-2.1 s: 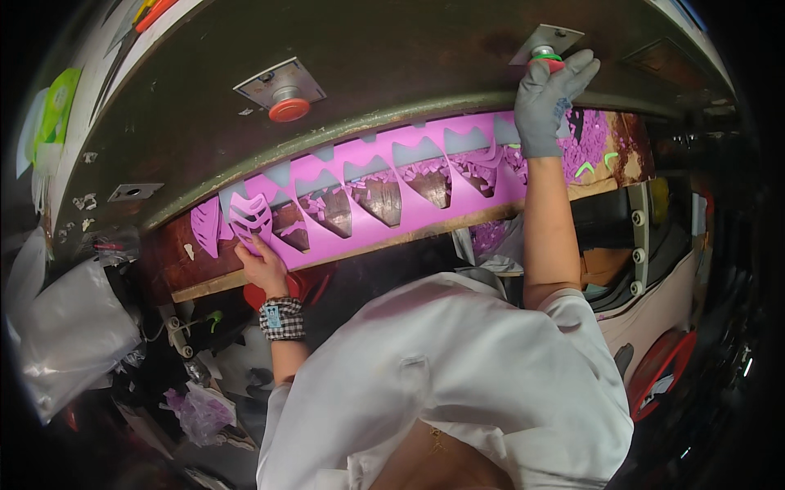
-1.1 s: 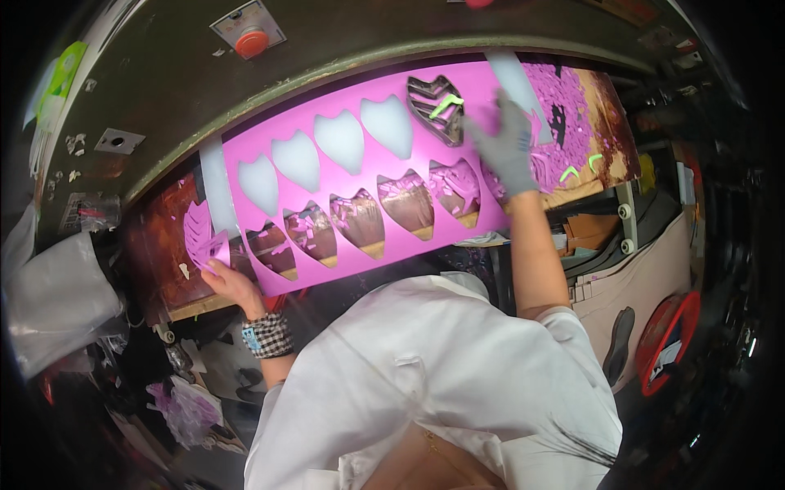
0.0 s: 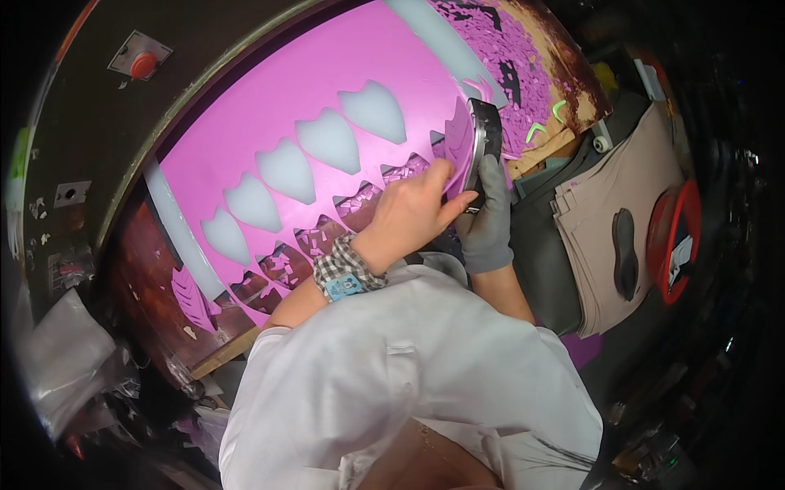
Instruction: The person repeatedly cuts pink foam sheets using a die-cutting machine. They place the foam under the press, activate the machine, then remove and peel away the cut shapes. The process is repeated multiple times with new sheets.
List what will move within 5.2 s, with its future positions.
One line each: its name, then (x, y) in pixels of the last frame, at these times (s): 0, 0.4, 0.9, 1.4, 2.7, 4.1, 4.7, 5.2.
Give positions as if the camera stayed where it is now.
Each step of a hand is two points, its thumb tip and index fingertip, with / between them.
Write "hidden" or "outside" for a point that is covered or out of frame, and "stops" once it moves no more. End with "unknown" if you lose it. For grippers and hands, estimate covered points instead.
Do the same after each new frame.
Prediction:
metal cutting die: (482, 147) (469, 153) (473, 104) (481, 113) stops
bunch of slotted pink foam cutouts: (451, 153) (399, 138) (370, 177) (373, 195) (372, 230) (384, 258) (351, 223) (189, 303)
left hand: (465, 195)/(449, 172) (387, 170)/(390, 168) (341, 211)/(359, 193) (349, 226)/(346, 202) (356, 246)/(342, 226) (375, 261)/(357, 251) (342, 257)/(312, 226) (186, 311)/(165, 314)
right hand: (488, 158)/(477, 143) (507, 150)/(483, 132) (465, 115)/(487, 86) (388, 191)/(377, 174) (389, 240)/(373, 222) (388, 260)/(375, 237) (365, 227)/(355, 199) (473, 120)/(505, 89)

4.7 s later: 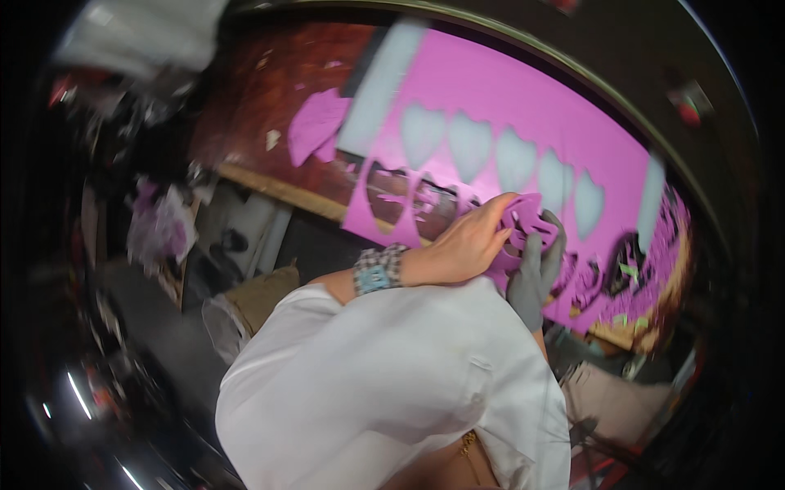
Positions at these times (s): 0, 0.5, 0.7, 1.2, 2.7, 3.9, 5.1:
metal cutting die: (624, 263) (625, 261) (625, 266) (631, 219) (601, 220) (583, 217) (665, 288)
large pink foam sheet: (497, 171) (497, 171) (506, 177) (504, 174) (477, 217) (492, 210) (553, 144)
sliding wooden press table with cutting board: (460, 184) (460, 184) (460, 184) (460, 184) (460, 184) (459, 229) (469, 178)
bunch of slotted pink foam cutouts: (527, 223) (318, 114) (320, 126) stops
green V-shaped insert: (629, 271) (626, 274) (626, 276) (638, 232) (616, 224) hidden hidden
left hand: (505, 232)/(507, 193) (308, 115)/(293, 94) (420, 143)/(420, 114) (436, 152)/(439, 125) (411, 164)/(412, 142) (343, 161)/(337, 164) (521, 139)/(523, 115)
right hand: (533, 235)/(539, 215) (613, 261)/(643, 266) (612, 262)/(642, 269) (618, 224)/(647, 232) (597, 228)/(628, 235) (593, 262)/(582, 268) (680, 292)/(676, 273)

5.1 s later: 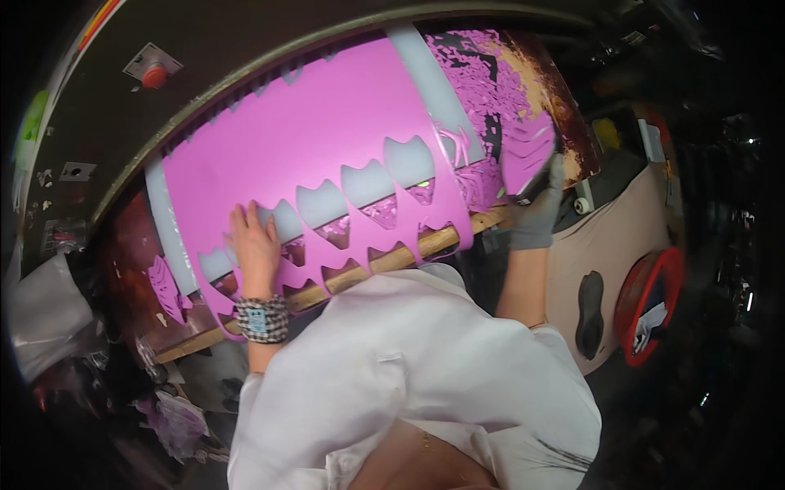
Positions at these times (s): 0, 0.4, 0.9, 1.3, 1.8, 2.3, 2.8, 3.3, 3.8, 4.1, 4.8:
metal cutting die: (537, 165) (429, 167) (389, 148) (393, 152) (177, 211) (179, 258) (179, 258) (179, 258) (192, 229) (197, 216) (222, 201)
large pink foam sheet: (313, 159) (291, 175) (291, 175) (291, 175) (291, 175) (305, 195) (305, 230) (306, 211) (298, 195) (289, 200) (265, 214)
sliding wooden press table with cutting board: (350, 202) (350, 202) (350, 202) (350, 202) (350, 202) (232, 272) (247, 305) (230, 294) (224, 275) stops
slotted pink foam cutout: (525, 153) (398, 174) (200, 265) (165, 290) (166, 299) stops
green V-shaped insert: hidden hidden (401, 166) (405, 170) (174, 223) (173, 249) (173, 249) (173, 249) (171, 241) (176, 235) (184, 323)
left hand: (272, 214)/(255, 196) (411, 228)/(391, 225) (200, 293)/(210, 284) (190, 301)/(188, 299) (229, 307)/(230, 311) (224, 307)/(228, 312) (222, 311)/(226, 314) (200, 295)/(195, 292) (179, 224)/(173, 225) (198, 217)/(188, 207) (197, 309)/(201, 302)
right hand: (559, 154)/(539, 134) (444, 154)/(413, 147) (386, 162)/(416, 108) (393, 166)/(430, 123) (197, 220)/(196, 170) (219, 268)/(197, 248) (318, 228)/(318, 196) (323, 234)/(322, 200) (319, 234)/(319, 199) unknown

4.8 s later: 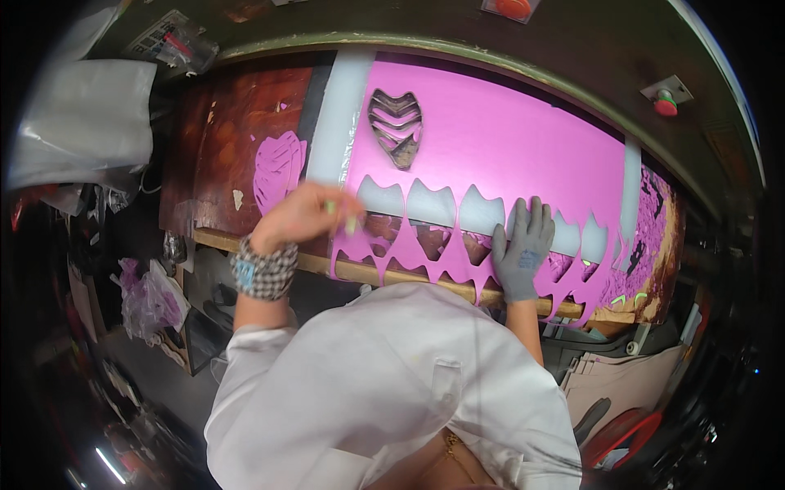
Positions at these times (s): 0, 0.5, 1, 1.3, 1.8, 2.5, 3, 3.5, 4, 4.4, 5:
metal cutting die: (395, 127) (395, 127) (395, 127) (395, 127) (395, 127) (424, 131) (505, 196) (472, 138) (457, 166) stops
large pink foam sheet: (485, 178) (472, 184) (452, 267) (452, 267) (473, 243) (494, 164) (494, 164) (494, 164) (476, 212) (468, 242) (483, 268)
sliding wooden press table with cutting board: (429, 202) (401, 197) (415, 235) (420, 251) (425, 239) (412, 199) (412, 199) (412, 199) (427, 229) (437, 252) (435, 257)
bunch of slotted pink foam cutouts: hidden hidden hidden hidden hidden hidden (477, 179) (377, 164) (363, 170) (360, 233) (350, 233)
green V-shaped insert: (334, 208) hidden hidden hidden hidden hidden (326, 245) stops
left hand: (351, 205)/(357, 202) (338, 232)/(333, 233) (349, 234)/(339, 236) (350, 237)/(339, 239) (343, 238)/(335, 244) (366, 164)/(366, 144) (476, 206)/(471, 205) (352, 175)/(354, 180) (337, 182)/(345, 183) (339, 244)/(336, 246) (332, 246)/(328, 241)
right hand: (501, 224)/(525, 200) (418, 183)/(429, 143) (653, 218)/(679, 246) (627, 246)/(663, 272) (608, 281)/(602, 280) (413, 136)/(441, 99) (502, 207)/(518, 175) (451, 160)/(493, 119) (502, 210)/(536, 182) (652, 238)/(681, 275) (606, 290)/(596, 292)

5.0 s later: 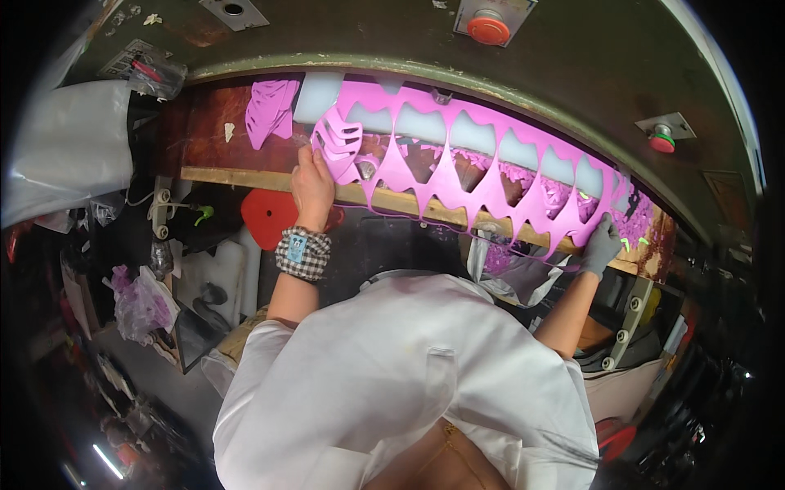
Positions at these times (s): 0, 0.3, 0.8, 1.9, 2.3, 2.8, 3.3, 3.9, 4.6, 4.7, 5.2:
metal cutting die: (442, 96) (442, 96) (480, 81) (480, 85) (477, 112) (477, 112) (477, 112) (466, 118) (555, 238) (570, 260) (588, 303)
large pink foam sheet: (472, 159) (469, 131) (461, 51) (461, 51) (464, 134) (439, 186) (487, 194) (470, 158) stops
sliding wooden press table with cutting board: (423, 169) (426, 150) (421, 129) (421, 129) (428, 160) (434, 200) (511, 216) (434, 186) stops
bunch of slotted pink foam cutouts: (337, 142) (313, 139) (364, 69) (332, 96) (307, 159) (316, 165) (302, 169) (358, 118) (541, 215) (521, 199) (436, 157)
left hand: (318, 153)/(315, 151) (295, 147)/(297, 147) (354, 94)/(353, 91) (315, 107)/(320, 109) (299, 169)/(298, 170) (306, 179)/(298, 181) (295, 168)/(287, 158) (337, 131)/(336, 132) (515, 228)/(509, 208) (496, 203)/(492, 194) (413, 158)/(430, 143)
right hand: (606, 216)/(596, 222) (607, 171)/(613, 169) (473, 69)/(493, 54) (469, 98)/(500, 65) (552, 110)/(597, 100) (631, 154)/(677, 198) (592, 236)/(586, 238) (448, 129)/(478, 97) (566, 256)/(573, 231) (590, 283)/(587, 250) (596, 324)/(597, 284)

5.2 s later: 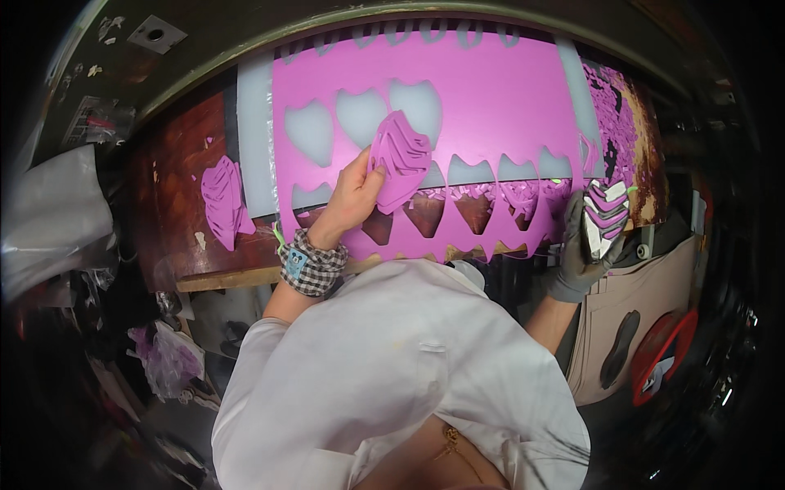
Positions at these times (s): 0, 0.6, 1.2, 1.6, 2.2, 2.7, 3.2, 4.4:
metal cutting die: (605, 218) (511, 156) (521, 167) (523, 172) (535, 180) (609, 275) (611, 252) hidden
bunch of slotted pink foam cutouts: (400, 159) (399, 176) (221, 209) (220, 205) (224, 219) stops
left hand: (383, 166)/(390, 145) (371, 197)/(385, 169) (211, 216)/(207, 213) (244, 189)/(229, 172) (375, 155)/(375, 131) (525, 143)/(525, 110) (525, 244)/(539, 238) (277, 222)/(279, 227)
right hand: (621, 234)/(605, 196) (433, 178)/(446, 153) (530, 153)/(551, 134) (531, 147)/(534, 134) (530, 204)/(580, 181) (620, 292)/(610, 251) (612, 275)/(620, 229) (531, 80)/(605, 85)

